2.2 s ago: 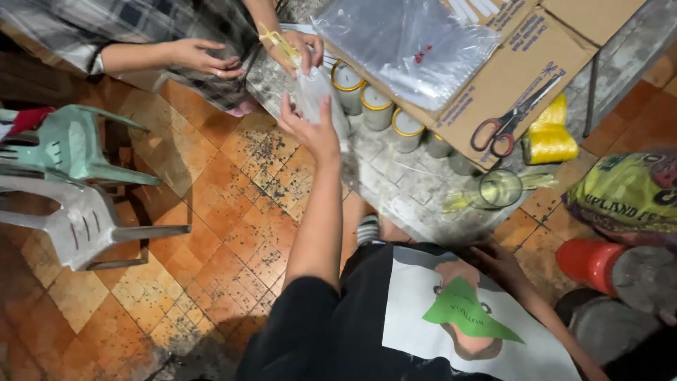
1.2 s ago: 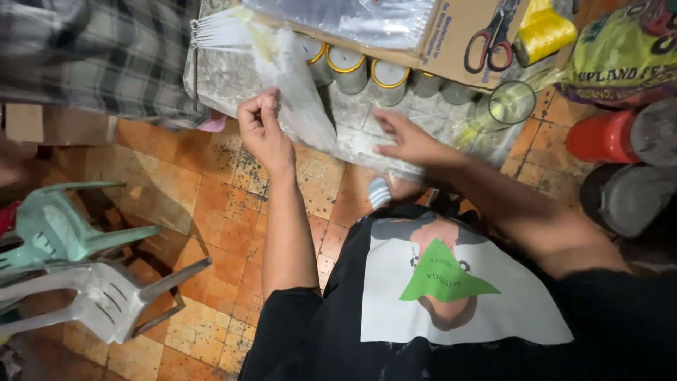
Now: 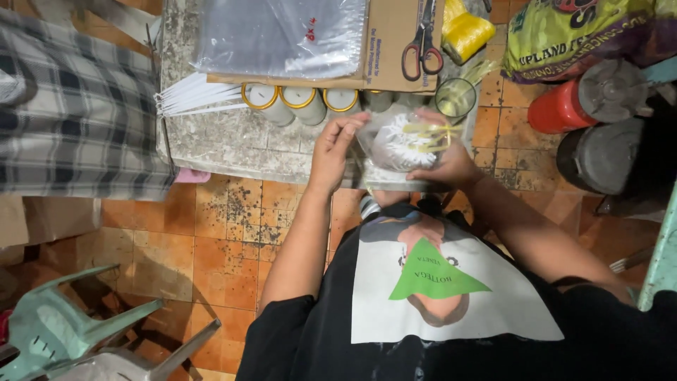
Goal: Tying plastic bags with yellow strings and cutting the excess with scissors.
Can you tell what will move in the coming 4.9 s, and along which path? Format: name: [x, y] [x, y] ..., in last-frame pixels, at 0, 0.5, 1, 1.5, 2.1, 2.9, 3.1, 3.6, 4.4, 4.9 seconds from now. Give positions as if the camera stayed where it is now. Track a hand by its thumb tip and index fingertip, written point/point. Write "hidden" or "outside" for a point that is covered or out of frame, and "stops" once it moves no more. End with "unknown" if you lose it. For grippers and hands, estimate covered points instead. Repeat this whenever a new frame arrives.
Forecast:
clear plastic bag of white candles with yellow tie: [404, 141] [408, 142] [409, 141] [417, 144] [422, 145] [440, 156] [446, 160] [443, 158] [444, 164] [445, 158]
left hand: [352, 123]/[362, 123] [413, 172]/[396, 120] [401, 169]/[362, 113] [407, 150]/[401, 129] [406, 133]/[405, 135] [420, 139]/[416, 140] [435, 140]/[433, 138] [418, 140]/[415, 135] [425, 142]/[421, 136] [461, 182]/[434, 177]
right hand: [401, 184]/[416, 116] [403, 170]/[412, 128] [411, 168]/[413, 127] [409, 172]/[400, 118] [414, 163]/[403, 118] [409, 125]/[409, 119] [416, 125]/[411, 123] [417, 121]/[414, 121] [411, 142]/[406, 125] [421, 126]/[420, 120]

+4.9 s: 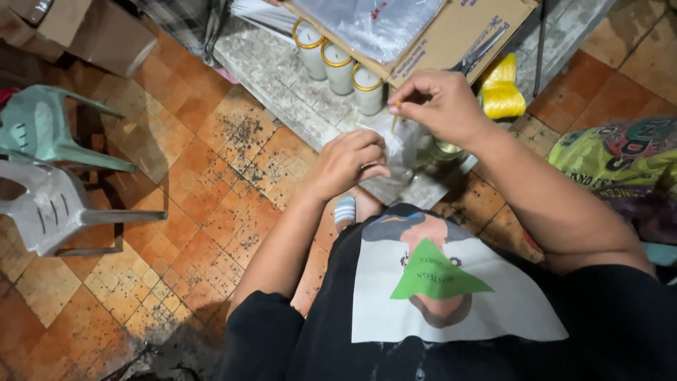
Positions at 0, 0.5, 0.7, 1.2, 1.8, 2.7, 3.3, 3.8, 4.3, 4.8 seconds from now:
left hand: [392, 175]/[378, 162] [367, 171]/[371, 159] [360, 157]/[348, 155] [383, 154]/[379, 151] [389, 153]/[386, 150] [401, 150]/[399, 146] [382, 144]/[387, 135] [389, 160]/[383, 123] [396, 168]/[377, 143] [394, 156]/[364, 110]
right hand: [389, 110]/[391, 104] [393, 113]/[394, 109] [396, 113]/[396, 111] [386, 123]/[383, 119] [403, 100]/[405, 51] [387, 118]/[382, 115] [401, 134]/[389, 125] [404, 157]/[392, 127] [392, 156]/[395, 124] [395, 141]/[403, 134]

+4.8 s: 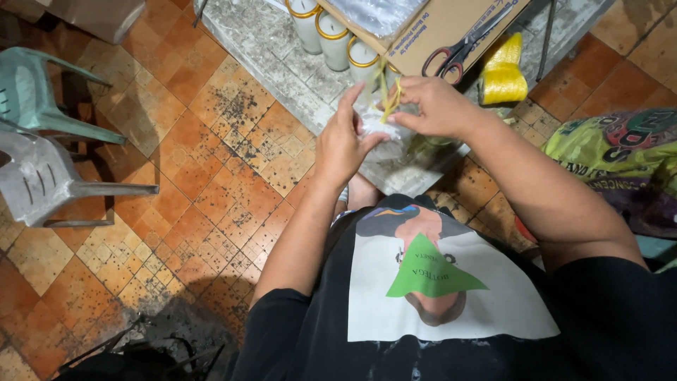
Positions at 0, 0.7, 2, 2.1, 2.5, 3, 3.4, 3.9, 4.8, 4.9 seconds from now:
left hand: [385, 136]/[356, 85] [391, 119]/[385, 102] [350, 139]/[332, 89] [344, 114]/[333, 67] [367, 96]/[366, 97] [392, 144]/[373, 136] [390, 122]/[377, 120] [391, 124]/[375, 123] [383, 125]/[371, 125] [383, 124]/[371, 125]
right hand: [387, 120]/[397, 114] [388, 123]/[392, 118] [372, 101]/[380, 101] [373, 101]/[383, 102] [376, 91]/[382, 85] [375, 92]/[372, 86] [376, 101]/[382, 106] [404, 91]/[409, 68] [390, 116]/[396, 106] [391, 116]/[398, 107]

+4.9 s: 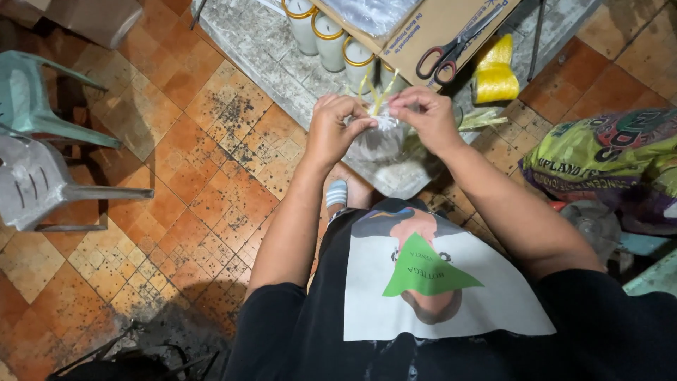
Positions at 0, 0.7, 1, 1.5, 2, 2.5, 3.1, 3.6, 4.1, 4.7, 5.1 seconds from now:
clear plastic bag of white candles with yellow tie: [381, 132] [384, 130] [375, 135] [375, 137] [374, 133] [380, 124] [383, 126] [369, 130] [369, 131] [368, 132] [363, 130]
left hand: [376, 122]/[365, 122] [379, 123]/[367, 122] [373, 122]/[365, 119] [372, 120]/[367, 120] [371, 111]/[368, 114] [372, 112]/[372, 108] [378, 118]/[375, 115] [357, 146]/[337, 86] [356, 116]/[352, 109] [350, 109]/[350, 104] [345, 99]/[346, 84]
right hand: [385, 114]/[391, 105] [383, 130]/[386, 88] [364, 116]/[367, 113] [367, 122]/[368, 111] [377, 105]/[368, 110] [412, 107]/[417, 60] [371, 145]/[375, 90] [359, 128]/[363, 107] [358, 122]/[364, 107] [354, 138]/[359, 109] [361, 107]/[355, 102]

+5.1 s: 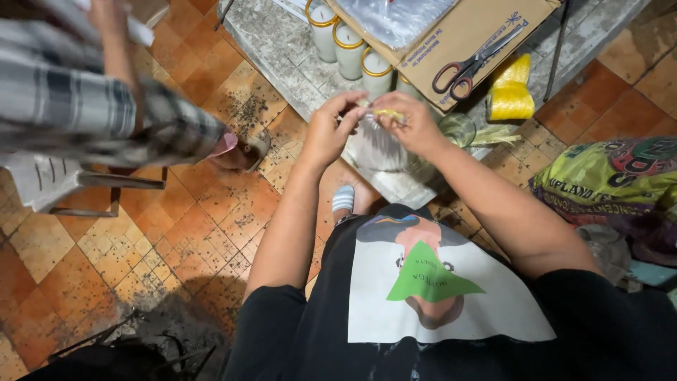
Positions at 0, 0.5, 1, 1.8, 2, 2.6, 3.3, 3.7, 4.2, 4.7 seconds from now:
clear plastic bag of white candles with yellow tie: [379, 140] [380, 143] [382, 147] [392, 151] [393, 150] [397, 148] [396, 152] [397, 156] [384, 148] [384, 146]
left hand: [363, 108]/[365, 94] [376, 124]/[372, 114] [379, 122]/[377, 117] [408, 157]/[407, 117] [400, 146]/[398, 122] [413, 145]/[412, 123] [415, 138]/[417, 126] [411, 138]/[433, 113] [390, 101]/[395, 65] [401, 107]/[396, 101]
right hand: [378, 117]/[372, 112] [372, 119]/[375, 100] [366, 133]/[374, 109] [361, 146]/[368, 140] [361, 138]/[374, 130] [405, 133]/[407, 130] [383, 153]/[397, 78] [383, 150]/[384, 130] [370, 137]/[361, 128] [378, 134]/[371, 122]

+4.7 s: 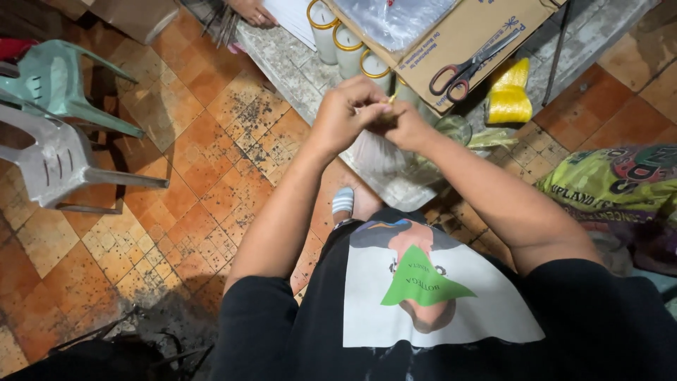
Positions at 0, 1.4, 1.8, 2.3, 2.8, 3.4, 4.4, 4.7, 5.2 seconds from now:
clear plastic bag of white candles with yellow tie: [379, 146] [380, 146] [380, 144] [390, 155] [392, 155] [391, 147] [369, 152] [364, 146] [379, 154]
short loose yellow string: hidden hidden [354, 120] hidden hidden hidden [359, 124] [353, 125] [351, 136]
left hand: [395, 108]/[390, 102] [385, 94]/[385, 94] [367, 153]/[353, 107] [394, 152]/[397, 119] [401, 138]/[404, 120] [405, 131]/[416, 111] [358, 139]/[346, 137] [348, 136]/[347, 140] [350, 127]/[345, 125]
right hand: [375, 135]/[367, 123] [373, 135]/[375, 119] [367, 124]/[364, 127] [364, 137]/[373, 131] [353, 147]/[349, 128] [387, 143]/[404, 76] [369, 174]/[364, 176] [373, 153]/[367, 159] [365, 166]/[362, 169]

